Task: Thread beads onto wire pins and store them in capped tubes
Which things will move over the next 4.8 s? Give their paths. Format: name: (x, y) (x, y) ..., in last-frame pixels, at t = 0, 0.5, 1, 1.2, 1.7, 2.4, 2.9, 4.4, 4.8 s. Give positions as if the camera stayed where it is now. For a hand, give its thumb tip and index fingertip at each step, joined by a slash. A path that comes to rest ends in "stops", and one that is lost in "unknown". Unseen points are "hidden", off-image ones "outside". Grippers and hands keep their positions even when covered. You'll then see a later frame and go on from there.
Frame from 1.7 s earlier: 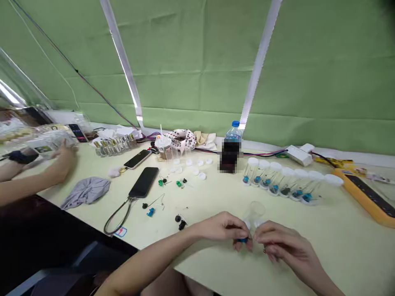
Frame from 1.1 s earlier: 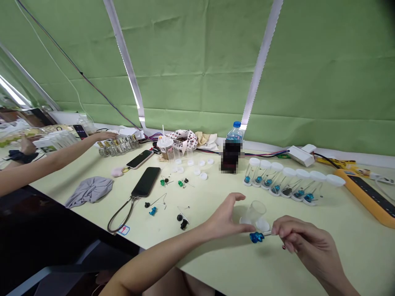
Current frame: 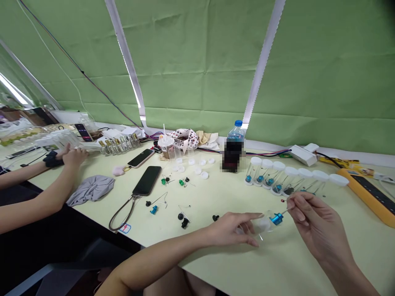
blue bead ornament on wire pin: (277, 219) (272, 212) (272, 215) (270, 218) (272, 221) (255, 210) (256, 212) (250, 218) (252, 224)
clear plastic tube: (257, 226) (256, 227) (255, 228) (255, 227) (257, 227) (248, 212) (250, 213) (249, 219) (254, 224)
left hand: (262, 251)/(265, 216) (259, 237)/(263, 215) (255, 231)/(265, 216) (255, 232)/(265, 217) (258, 234)/(266, 220) (252, 223)/(256, 207) (253, 230)/(255, 209) (252, 229)/(255, 209) (249, 226)/(261, 221)
right hand: (297, 199)/(292, 199) (295, 199)/(290, 200) (300, 201)/(292, 199) (298, 203)/(292, 202) (297, 203)/(290, 207) (285, 212)/(277, 216) (287, 210)/(277, 211) (274, 209)/(266, 209) (274, 205)/(270, 202)

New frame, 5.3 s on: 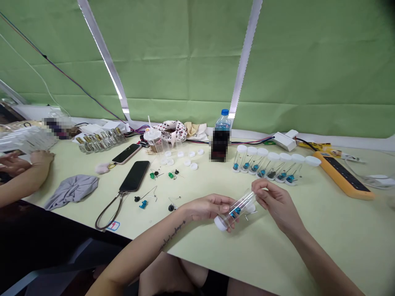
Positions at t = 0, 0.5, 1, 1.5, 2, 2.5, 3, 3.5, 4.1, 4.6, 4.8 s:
blue bead ornament on wire pin: (235, 212) (263, 194) (229, 217) (229, 217) (229, 216) (226, 208) (223, 200) stops
clear plastic tube: (235, 210) (227, 192) (225, 188) stops
black round ornament base: hidden hidden (205, 206) (207, 205) (250, 206) (266, 192) (241, 209) (237, 208) stops
left hand: (231, 211)/(244, 209) (232, 204)/(230, 192) (204, 187)/(204, 182) (208, 210)/(207, 208) (249, 228)/(243, 208) (238, 220)/(241, 223) (219, 190)/(219, 196) (228, 202)/(221, 198) (232, 211)/(220, 201) (231, 207)/(221, 200) (232, 210)/(223, 200)
right hand: (256, 190)/(255, 195) (295, 176)/(292, 181) (234, 209)/(231, 212) (245, 212)/(239, 209) (255, 208)/(244, 202) (265, 196)/(266, 179) (241, 214)/(240, 208) (239, 213)/(236, 209) (239, 213)/(236, 207) (238, 211)/(238, 201) (240, 209)/(238, 205)

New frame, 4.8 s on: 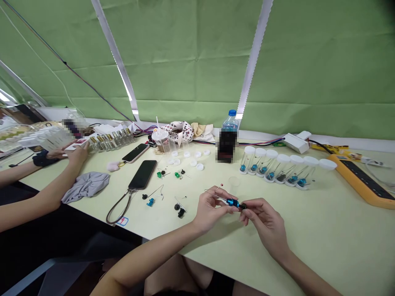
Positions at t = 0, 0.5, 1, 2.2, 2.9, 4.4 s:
blue bead ornament on wire pin: (233, 202) (232, 201) (235, 207) (232, 200) (234, 204) (242, 199)
left hand: (239, 211)/(230, 201) (237, 207)/(229, 196) (240, 213)/(232, 201) (237, 207)/(232, 198) (240, 213)/(236, 204) (246, 210)/(241, 200)
right hand: (248, 211)/(245, 207) (244, 208)/(242, 200) (245, 205)/(240, 207) (242, 208)/(242, 204) (245, 203)/(240, 218) (249, 214)/(256, 203)

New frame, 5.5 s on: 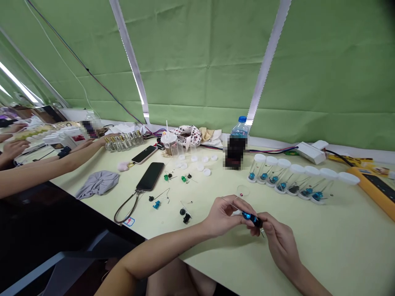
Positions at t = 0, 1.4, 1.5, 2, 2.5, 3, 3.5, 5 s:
blue bead ornament on wire pin: (248, 216) (245, 208) (245, 209) (244, 207) (243, 206) stops
black round ornament base: (257, 223) (252, 217) (254, 217) (253, 214) (251, 214) (250, 211) stops
left hand: (257, 227)/(250, 216) (252, 218)/(243, 205) (253, 220)/(244, 207) (252, 218)/(242, 204) (251, 217)/(239, 203) stops
right hand: (265, 223)/(252, 224) (288, 227)/(249, 218) (287, 226)/(248, 220) (286, 225)/(257, 208) (281, 223)/(249, 228) (286, 224)/(252, 208) (287, 231)/(247, 217) (277, 230)/(245, 228)

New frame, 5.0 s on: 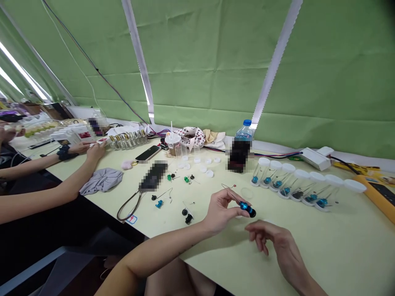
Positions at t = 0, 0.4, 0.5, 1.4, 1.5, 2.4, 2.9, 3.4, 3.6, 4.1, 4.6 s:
blue bead ornament on wire pin: (245, 206) (245, 205) (246, 208) (236, 189) (239, 190) (247, 199) (249, 195) (252, 197) (252, 193) stops
black round ornament base: (252, 213) (252, 212) (254, 214) (238, 196) (238, 198) (240, 204) (241, 198) (244, 200) (244, 196) stops
left hand: (253, 217)/(242, 204) (253, 217)/(241, 204) (254, 218)/(243, 205) (237, 192)/(239, 185) (239, 193)/(244, 187) (237, 192)/(251, 195) (246, 206)/(243, 189) (245, 197)/(251, 211) (245, 201)/(246, 197) (238, 190)/(251, 209) (249, 204)/(248, 198)
right hand: (282, 233)/(248, 231) (285, 236)/(255, 210) (285, 235)/(249, 220) (273, 220)/(260, 208) (277, 210)/(268, 199) (264, 182)/(264, 186) (271, 182)/(272, 186) (274, 184)/(277, 190) stops

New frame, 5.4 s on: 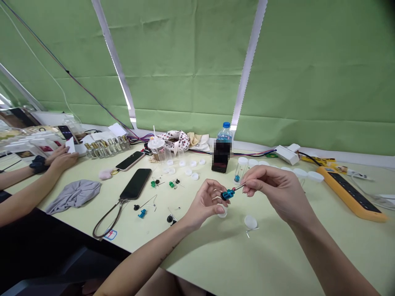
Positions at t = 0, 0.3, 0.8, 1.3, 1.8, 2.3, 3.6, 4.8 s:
blue bead ornament on wire pin: (229, 193) (228, 196) (223, 190) (229, 193) (231, 193) (225, 201) hidden (216, 207)
clear plastic tube: (224, 206) (224, 206) (224, 206) (224, 206) (226, 207) (225, 209) (226, 208) (218, 201)
black round ornament base: (223, 196) (222, 200) (219, 194) (225, 198) (230, 198) (225, 206) hidden hidden
white tube cap: (251, 221) (251, 221) (251, 221) (251, 221) (251, 221) (251, 221) (251, 221) (245, 203)
left hand: (225, 210)/(223, 191) (220, 198)/(224, 203) (221, 199)/(214, 192) (225, 204)/(219, 185) (232, 209)/(230, 188) (231, 211)/(233, 193) (233, 209)/(232, 197) (226, 201)/(220, 196)
right hand: (247, 182)/(248, 187) (244, 181)/(245, 186) (240, 178)/(239, 178) (242, 178)/(239, 180) (237, 177)/(236, 181) (230, 186)/(227, 192) (243, 192)/(236, 193) (243, 207)/(240, 195)

